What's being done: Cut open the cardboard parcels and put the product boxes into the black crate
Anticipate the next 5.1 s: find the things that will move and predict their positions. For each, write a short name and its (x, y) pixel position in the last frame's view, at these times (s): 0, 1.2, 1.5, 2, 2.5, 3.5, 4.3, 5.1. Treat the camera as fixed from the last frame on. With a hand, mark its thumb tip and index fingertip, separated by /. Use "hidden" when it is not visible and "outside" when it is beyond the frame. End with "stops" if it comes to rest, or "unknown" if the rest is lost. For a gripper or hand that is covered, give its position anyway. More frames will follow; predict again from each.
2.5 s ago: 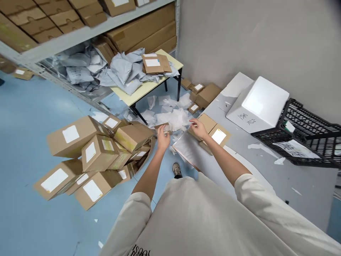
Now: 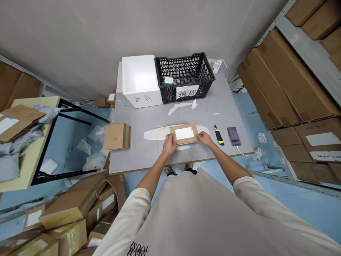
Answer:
small taped cardboard parcel with white label: (184, 134) (186, 131) (186, 133) (186, 134) (185, 130) (186, 132) (187, 132) (179, 128)
left hand: (174, 143)/(174, 133) (175, 131)/(170, 129) (175, 134)/(171, 132) (175, 134)/(171, 131) (174, 132)/(169, 131) (174, 129)/(168, 124) (175, 133)/(171, 131) (174, 130)/(173, 125)
right hand: (198, 136)/(198, 136) (197, 128)/(199, 129) (197, 132)/(199, 132) (197, 131)/(199, 126) (197, 128)/(200, 126) (197, 126)/(201, 123) (199, 130)/(199, 130) (183, 130)/(186, 126)

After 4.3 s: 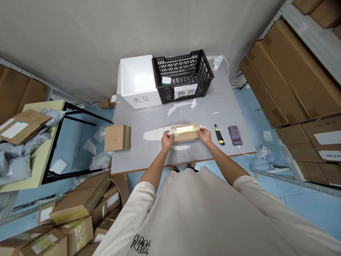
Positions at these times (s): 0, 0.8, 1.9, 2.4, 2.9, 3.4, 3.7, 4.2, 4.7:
small taped cardboard parcel with white label: (185, 132) (176, 129) (173, 129) (172, 132) (185, 132) stops
black and yellow utility knife: (219, 135) (219, 135) (219, 135) (219, 135) (219, 135) (219, 135) (218, 131) (217, 132) (215, 123)
left hand: (173, 134)/(170, 132) (172, 131)/(170, 126) (179, 133)/(176, 126) (163, 138)/(162, 132) (176, 138)/(176, 134) (182, 140)/(182, 135) stops
right hand: (198, 130)/(198, 130) (181, 131)/(184, 126) (183, 129)/(182, 129) (184, 134)/(184, 131) (199, 136)/(197, 132) (201, 136)/(197, 133) (215, 134)/(214, 132) (217, 136)/(218, 134) (215, 124)/(214, 123)

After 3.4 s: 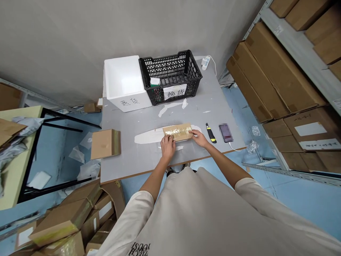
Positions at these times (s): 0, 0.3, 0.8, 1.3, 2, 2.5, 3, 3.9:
black and yellow utility knife: (210, 133) (210, 130) (209, 130) (206, 122) (176, 133) (175, 133) (174, 133) (187, 130)
left hand: (174, 141)/(174, 136) (174, 141)/(174, 136) (174, 141)/(175, 136) (173, 144)/(175, 137) (172, 149)/(174, 139) stops
right hand: (193, 136)/(189, 133) (207, 133)/(206, 131) (209, 135)/(210, 132) (206, 123)/(205, 122) (176, 136)/(174, 134) (175, 135)/(174, 134) (175, 135)/(174, 134) (188, 132)/(187, 132)

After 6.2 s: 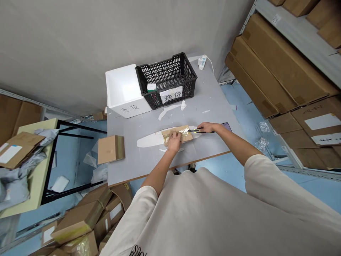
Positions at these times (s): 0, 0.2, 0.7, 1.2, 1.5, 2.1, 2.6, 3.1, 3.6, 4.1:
black and yellow utility knife: (199, 131) (200, 132) (202, 135) (202, 133) (198, 133) (198, 133) (197, 131) (205, 124) (190, 123) (194, 123)
left hand: (181, 142)/(181, 135) (181, 142)/(181, 135) (181, 142)/(182, 135) (180, 136)/(180, 130) (176, 134)/(178, 130) (176, 133)/(177, 127) (176, 134)/(177, 127) (176, 134)/(177, 128) stops
right hand: (199, 132)/(199, 133) (199, 134)/(200, 134) (200, 137)/(201, 138) (198, 132)/(199, 133) (199, 135)/(196, 132) (199, 136)/(197, 132) (198, 134)/(197, 129) (204, 127)/(203, 122) (191, 126)/(191, 122) (194, 127)/(193, 123)

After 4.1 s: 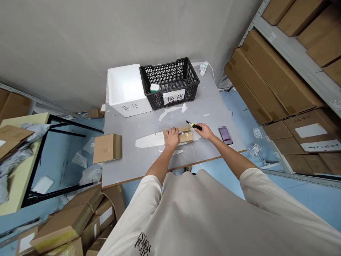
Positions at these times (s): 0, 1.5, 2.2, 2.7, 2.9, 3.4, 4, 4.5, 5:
small taped cardboard parcel with white label: (178, 136) (173, 140) (167, 137) stops
black and yellow utility knife: (195, 126) (181, 130) (186, 137) (190, 132) (190, 133) (187, 134) (189, 136) (193, 138) (190, 136)
left hand: (179, 133)/(179, 130) (175, 140)/(172, 136) (172, 147)/(175, 134) (176, 144)/(176, 136) (176, 144)/(177, 137) (176, 144)/(177, 137) (176, 144)/(178, 137) (176, 144)/(178, 136) (171, 139)/(172, 131)
right hand: (195, 129)/(195, 126) (180, 134)/(181, 132) (182, 136)/(184, 136) (190, 134)/(191, 135) (190, 135)/(190, 136) (187, 135)/(187, 135) (186, 139)/(189, 140) (189, 139)/(192, 141) (190, 138)/(187, 136)

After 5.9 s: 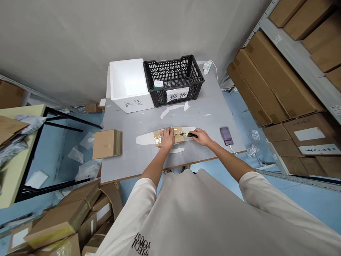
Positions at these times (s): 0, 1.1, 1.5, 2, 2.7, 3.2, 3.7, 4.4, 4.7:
small taped cardboard parcel with white label: (169, 136) (169, 136) (169, 135) (170, 136) (169, 137) (176, 142) (176, 135) (179, 140) (178, 136)
black and yellow utility knife: (190, 134) (190, 132) (190, 131) (198, 123) (186, 131) (190, 129) (191, 132) (194, 129) (194, 126)
left hand: (174, 135)/(174, 128) (175, 134)/(174, 128) (174, 134)/(174, 128) (174, 135)/(174, 128) (165, 148)/(157, 136) (166, 142)/(161, 135) (167, 144)/(162, 135) (168, 142)/(163, 136) (167, 139)/(166, 134)
right hand: (192, 137)/(189, 133) (191, 135)/(189, 131) (192, 134)/(189, 130) (198, 126)/(197, 121) (186, 136)/(185, 132) (189, 134)/(190, 131) (190, 136)/(191, 133) (192, 133)/(194, 131) (192, 128)/(194, 126)

